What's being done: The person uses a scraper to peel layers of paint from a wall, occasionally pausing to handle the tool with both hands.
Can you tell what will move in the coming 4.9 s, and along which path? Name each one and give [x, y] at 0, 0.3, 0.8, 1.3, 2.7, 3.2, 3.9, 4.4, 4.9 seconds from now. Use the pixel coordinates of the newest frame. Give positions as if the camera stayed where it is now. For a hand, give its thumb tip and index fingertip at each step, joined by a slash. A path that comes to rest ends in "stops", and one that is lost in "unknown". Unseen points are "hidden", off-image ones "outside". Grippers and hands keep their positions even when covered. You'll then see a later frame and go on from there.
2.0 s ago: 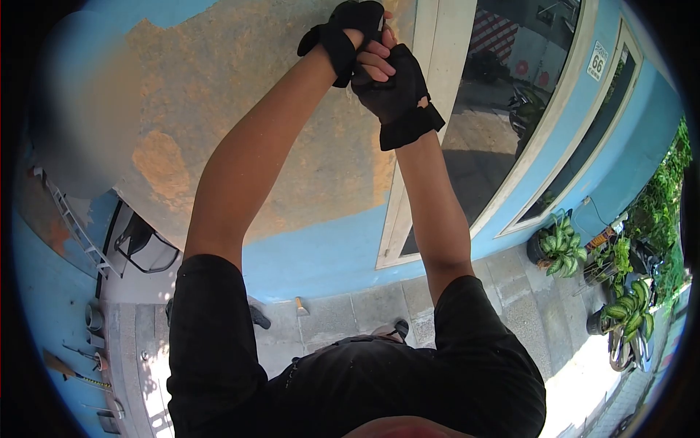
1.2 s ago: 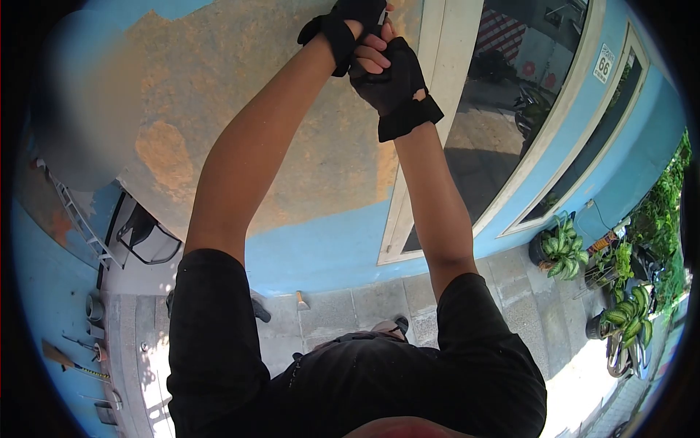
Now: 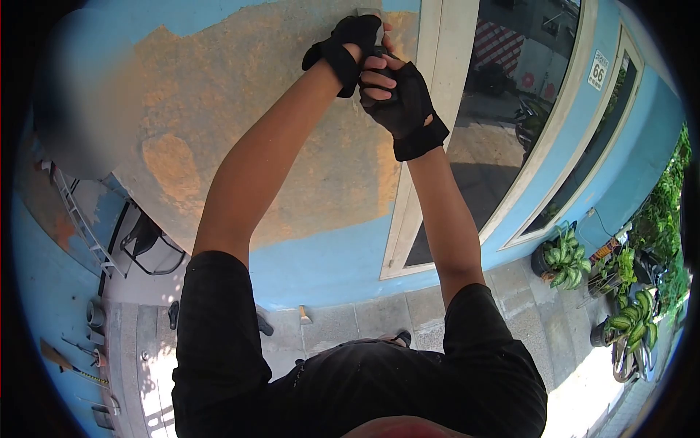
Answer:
metal paint scraper with black handle: [378, 42] [382, 41] [384, 34] [381, 39] [384, 27] [381, 33] [385, 30] [390, 24] [377, 214]
left hand: [379, 19]/[388, 31] [385, 20]/[390, 32] [384, 12]/[390, 26] [383, 17]/[387, 29] outside/[389, 16] [382, 1]/[388, 19] [386, 2]/[392, 19] [391, 3]/[398, 24] [355, 212]/[382, 213]
right hand: [390, 50]/[390, 40] [392, 51]/[395, 38] [393, 46]/[395, 40] [391, 45]/[392, 42] [399, 30]/[399, 36] [395, 33]/[399, 33] [400, 30]/[401, 34] [406, 31]/[403, 27] [373, 225]/[377, 214]

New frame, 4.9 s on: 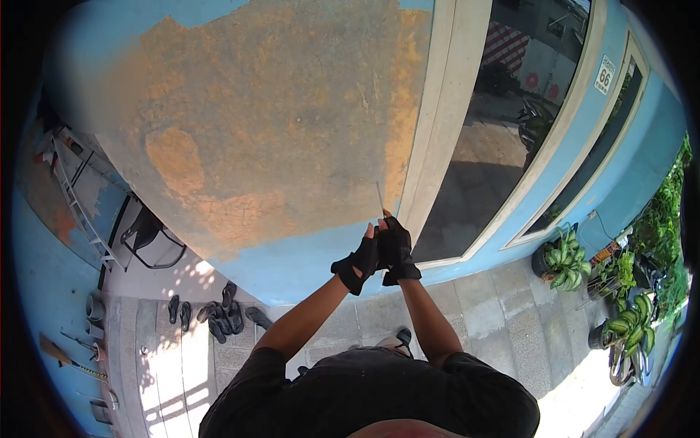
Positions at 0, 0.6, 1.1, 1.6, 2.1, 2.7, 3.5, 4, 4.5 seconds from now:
metal paint scraper with black handle: [384, 211] [380, 227] [352, 240] [362, 228] [424, 230] [427, 234] [421, 79] [400, 37] [401, 32]
left hand: [362, 209]/[388, 211] [386, 262]/[373, 237] [394, 280]/[393, 250] [400, 278]/[399, 253] [391, 229]/[398, 232] [455, 130]/[447, 130] [413, 64]/[427, 79] [399, 11]/[405, 26] [399, 7]/[403, 24]
right hand: [379, 223]/[383, 212] [379, 243]/[382, 227] [352, 260]/[353, 240] [357, 247]/[356, 227] [427, 238]/[417, 222] [431, 237]/[429, 242] [438, 86]/[436, 89] [415, 41]/[417, 40] [418, 34]/[419, 28]

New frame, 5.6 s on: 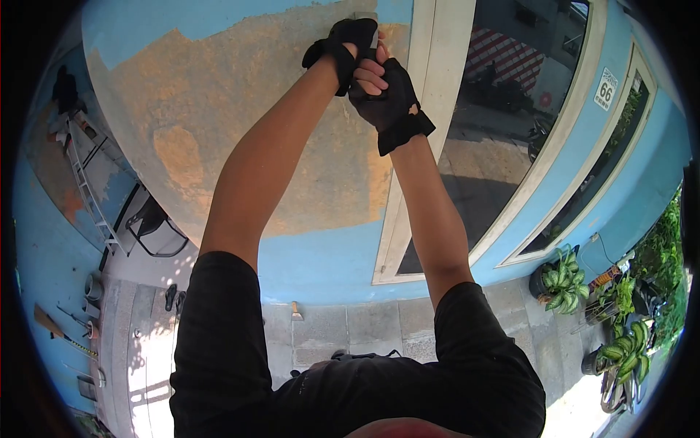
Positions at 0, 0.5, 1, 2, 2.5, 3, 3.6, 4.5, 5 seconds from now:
metal paint scraper with black handle: [373, 45] [372, 51] [374, 47] [375, 49] [376, 48] [379, 43] [378, 44] [376, 47] [375, 31]
right hand: [384, 46]/[385, 37] [385, 52]/[385, 51] [386, 47]/[388, 38] [385, 56]/[387, 45] [386, 49]/[387, 41] [389, 46]/[391, 38] [386, 47]/[388, 42] [390, 45]/[393, 50] [389, 37]/[392, 31]

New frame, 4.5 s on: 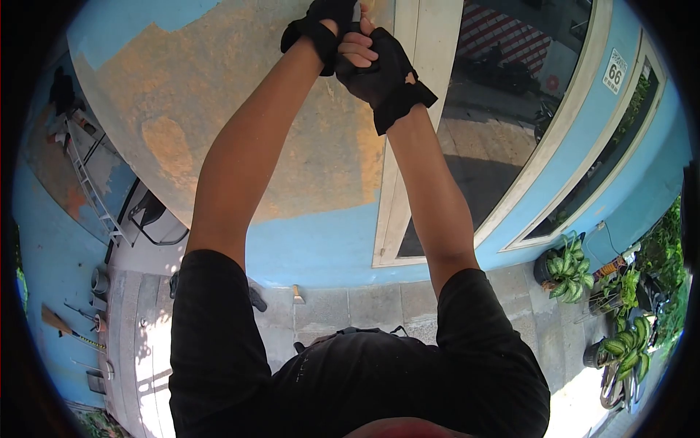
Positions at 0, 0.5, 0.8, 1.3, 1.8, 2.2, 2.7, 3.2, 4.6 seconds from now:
metal paint scraper with black handle: [355, 19] [352, 2] [380, 111] [388, 262] [379, 246] [360, 228] [305, 226] [292, 221] [265, 206]
left hand: outside/[358, 6] outside/[364, 2] [378, 87]/[382, 104] [380, 267]/[397, 264] [361, 255]/[378, 254] [315, 264]/[322, 265] [97, 329]/[82, 339] [128, 325]/[128, 327] [235, 228]/[265, 227]
right hand: [368, 15]/[370, 20] [367, 6]/outside [389, 111]/[384, 118] [385, 264]/[387, 251] [376, 258]/[379, 243] [355, 243]/[358, 226] [301, 239]/[306, 221] [287, 233]/[293, 214] [263, 211]/[269, 198]

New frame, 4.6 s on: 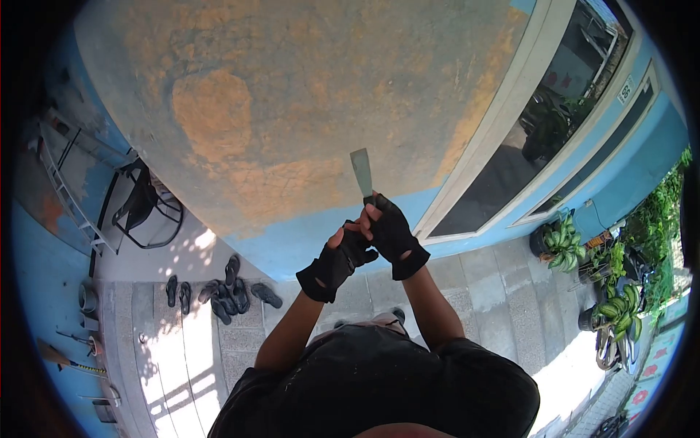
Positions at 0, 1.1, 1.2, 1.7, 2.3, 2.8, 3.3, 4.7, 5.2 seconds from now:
metal paint scraper with black handle: [367, 195] [475, 192] [476, 192] [453, 206] [459, 207] [447, 209] [414, 206] [451, 205] [448, 208]
left hand: [339, 226]/[370, 220] [420, 213]/[423, 225] [428, 215]/[427, 217] [452, 208]/[454, 202] [451, 195]/[456, 193] [439, 197]/[443, 199] [433, 201]/[437, 201] [460, 215]/[455, 214] [459, 218]/[453, 218]
right hand: [373, 202]/[367, 186] [476, 200]/[466, 190] [479, 201]/[468, 190] [464, 216]/[454, 215] [464, 217]/[450, 206] [462, 220]/[452, 219] [499, 198]/[463, 191] [512, 194]/[467, 187] [523, 187]/[479, 175]

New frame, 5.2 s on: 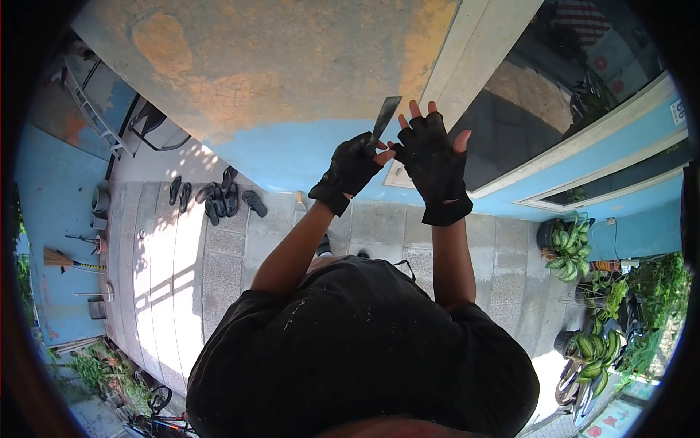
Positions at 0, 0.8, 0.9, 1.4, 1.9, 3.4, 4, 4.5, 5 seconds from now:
metal paint scraper with black handle: [375, 137] [389, 161] [387, 157] [349, 134] [406, 133] [445, 112] [389, 157] [433, 82] outside
left hand: [387, 152]/[381, 150] [404, 167]/[403, 154] [401, 163]/[401, 153] [359, 129]/[380, 127] [339, 136]/[398, 124] [369, 136]/[411, 139] [363, 104]/[371, 114] [418, 20]/[432, 41] unknown
right hand: [473, 131]/[422, 103] [414, 135]/[393, 120] [409, 135]/[389, 123] [387, 151]/[395, 134] [396, 154]/[395, 149] [426, 113]/[413, 112] [400, 162]/[385, 164] [455, 92]/[420, 72] outside

